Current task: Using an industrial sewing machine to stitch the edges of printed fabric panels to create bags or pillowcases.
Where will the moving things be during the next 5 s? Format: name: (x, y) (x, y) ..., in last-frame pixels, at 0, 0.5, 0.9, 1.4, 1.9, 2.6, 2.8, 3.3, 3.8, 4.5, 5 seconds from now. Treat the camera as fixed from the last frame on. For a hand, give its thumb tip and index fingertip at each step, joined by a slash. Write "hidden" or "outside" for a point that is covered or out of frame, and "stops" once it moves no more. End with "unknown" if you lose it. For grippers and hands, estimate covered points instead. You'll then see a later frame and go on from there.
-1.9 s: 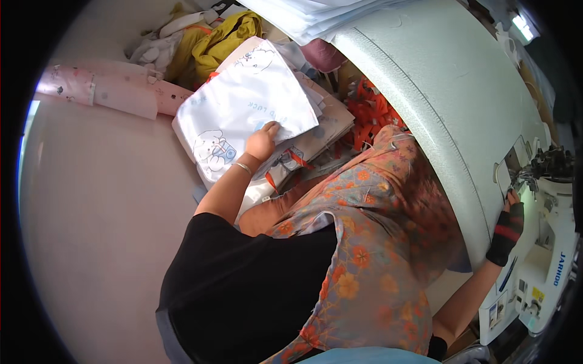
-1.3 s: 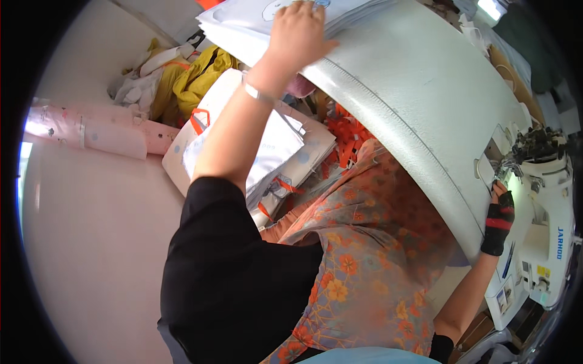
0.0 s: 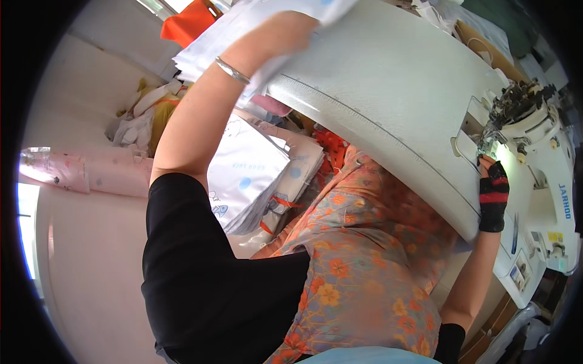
pale blue puppy-print fabric panel: (296, 23) (385, 126) (388, 124) (388, 124) (386, 119) (384, 130) (387, 153) (393, 149) (394, 147) (406, 144) (415, 131)
left hand: (302, 37)/(314, 26) (412, 131)/(410, 116) (338, 75)/(323, 67) (329, 69)/(322, 61) (325, 66)/(319, 54) (453, 117)/(458, 102) (453, 166)/(462, 147) (468, 159)/(477, 144) (470, 156)/(477, 142) (457, 169)/(470, 158) (452, 180)/(465, 163)
right hand: (485, 167)/(481, 160) (453, 179)/(463, 158) (447, 170)/(450, 157) (445, 160)/(443, 153) (443, 159)/(442, 153) (460, 163)/(462, 158) (475, 173)/(476, 162) (472, 165)/(477, 147) (430, 232)/(434, 221) (404, 221)/(404, 212) (424, 215)/(423, 207)

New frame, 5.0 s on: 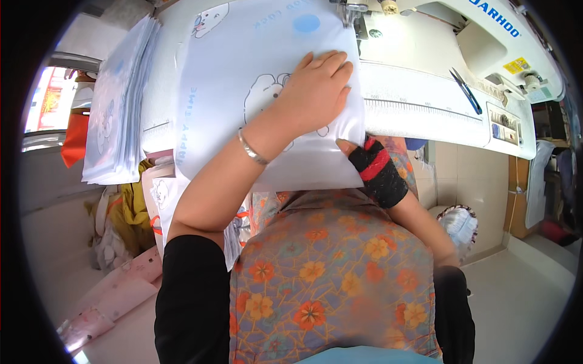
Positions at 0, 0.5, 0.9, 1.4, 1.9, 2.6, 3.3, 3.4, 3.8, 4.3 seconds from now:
pale blue puppy-print fabric panel: (266, 80) (270, 79) (268, 66) (266, 38) (255, 20) (239, 58) (255, 86) (257, 86) (258, 85) (256, 75)
left hand: (344, 90)/(344, 64) (317, 136)/(334, 109) (248, 140)/(260, 111) (203, 116)/(214, 96) (210, 79)/(220, 62) (272, 137)/(270, 134) (319, 156)/(332, 120) (302, 159)/(314, 115) (232, 149)/(242, 119) (211, 148)/(217, 113)
right hand: (339, 147)/(337, 139) (387, 130)/(388, 120) (375, 135)/(350, 117) (347, 119)/(343, 89) (334, 83)/(336, 49) (349, 69)/(337, 43) (368, 126)/(350, 110) (367, 128)/(349, 115) (366, 134)/(349, 118) (362, 144)/(349, 115)

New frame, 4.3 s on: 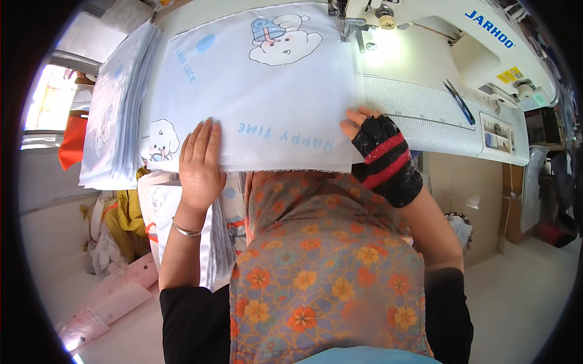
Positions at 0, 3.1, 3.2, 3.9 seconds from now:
pale blue puppy-print fabric panel: (255, 86) (266, 79) (265, 75) (268, 28)
left hand: (209, 158)/(217, 123) (181, 145)/(172, 135) (181, 141)/(171, 130) (191, 72)/(185, 64)
right hand: (358, 155)/(345, 128) (357, 92)/(352, 81) (356, 92)/(352, 80) (349, 88)/(347, 69)

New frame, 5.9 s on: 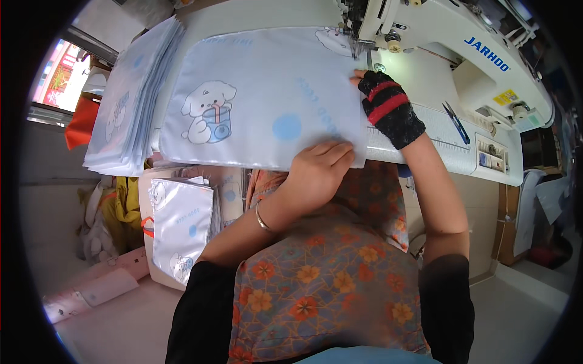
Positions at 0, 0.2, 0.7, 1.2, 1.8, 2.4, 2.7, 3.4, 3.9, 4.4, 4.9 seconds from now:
pale blue puppy-print fabric panel: (264, 96) (268, 74) (278, 27) (284, 9) (216, 74) (163, 232) (169, 199) stops
pale blue puppy-print fabric panel: (123, 94) (123, 94) (123, 94) (123, 94) (123, 94) (123, 94) (123, 94) (123, 101) (129, 97) (249, 124) (260, 122)
left hand: (341, 170)/(349, 154) (345, 138)/(353, 127) (338, 88)/(350, 78) (323, 68)/(330, 53) (260, 134)/(268, 114) (201, 240)/(200, 232) (187, 192)/(177, 182) (130, 110)/(130, 113) (146, 101)/(146, 99) (309, 178)/(314, 170) (301, 43)/(295, 38)
right hand: (371, 98)/(352, 81) (371, 97)/(354, 84) (363, 94)/(356, 80) (365, 98)/(357, 83) (373, 95)/(363, 84) (386, 78)/(376, 75) (389, 81)/(378, 76) (388, 84)/(379, 76) (385, 86)/(371, 79) (339, 132)/(329, 116) (338, 138)/(331, 117)

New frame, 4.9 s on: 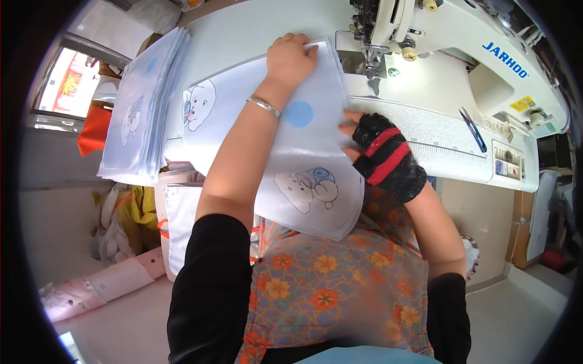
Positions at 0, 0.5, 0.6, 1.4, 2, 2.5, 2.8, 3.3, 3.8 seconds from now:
pale blue puppy-print fabric panel: (273, 132) (275, 136) (276, 135) (286, 136) (287, 134) (286, 126) (287, 109) (292, 94) (289, 97)
left hand: (312, 47)/(305, 42) (320, 49)/(314, 49) (322, 51)/(316, 49) (368, 89)/(366, 74) (369, 83)/(363, 69) (364, 115)/(367, 91) (363, 113)/(366, 90) (342, 172)/(353, 143) (315, 174)/(332, 152)
right hand: (353, 148)/(346, 128) (344, 134)/(340, 124) (347, 134)/(342, 125) (371, 159)/(367, 148) (368, 186)/(371, 164) (347, 192)/(341, 179) (350, 181)/(346, 169) (364, 172)/(357, 163) (375, 158)/(366, 145)

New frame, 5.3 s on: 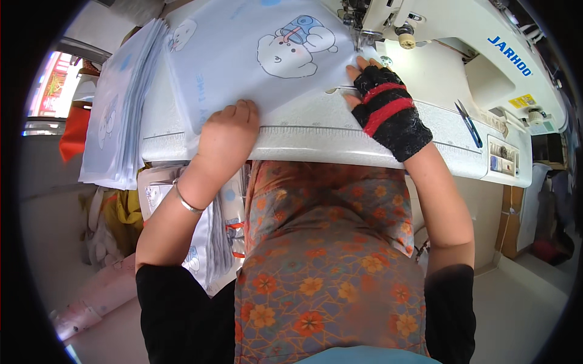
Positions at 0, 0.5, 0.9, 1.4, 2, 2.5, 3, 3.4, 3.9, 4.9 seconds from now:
pale blue puppy-print fabric panel: (251, 50) (248, 97) (255, 100) (260, 101) (261, 65) (257, 48) (247, 82) (263, 110) (275, 107) (276, 43)
left hand: (243, 124)/(248, 105) (313, 169)/(311, 166) (343, 169)/(345, 156) (228, 163)/(242, 133) (207, 123)/(227, 98) (215, 103)/(232, 83) (251, 152)/(255, 137) (312, 199)/(316, 189) (204, 173)/(189, 155) (191, 94)/(185, 80)
right hand: (352, 96)/(350, 68) (369, 99)/(349, 77) (374, 137)/(354, 116) (366, 162)/(353, 136) (349, 139)/(355, 100) (350, 103)/(356, 68) (349, 104)/(346, 71) (352, 113)/(352, 88) (359, 112)/(360, 92) (356, 112)/(357, 91)

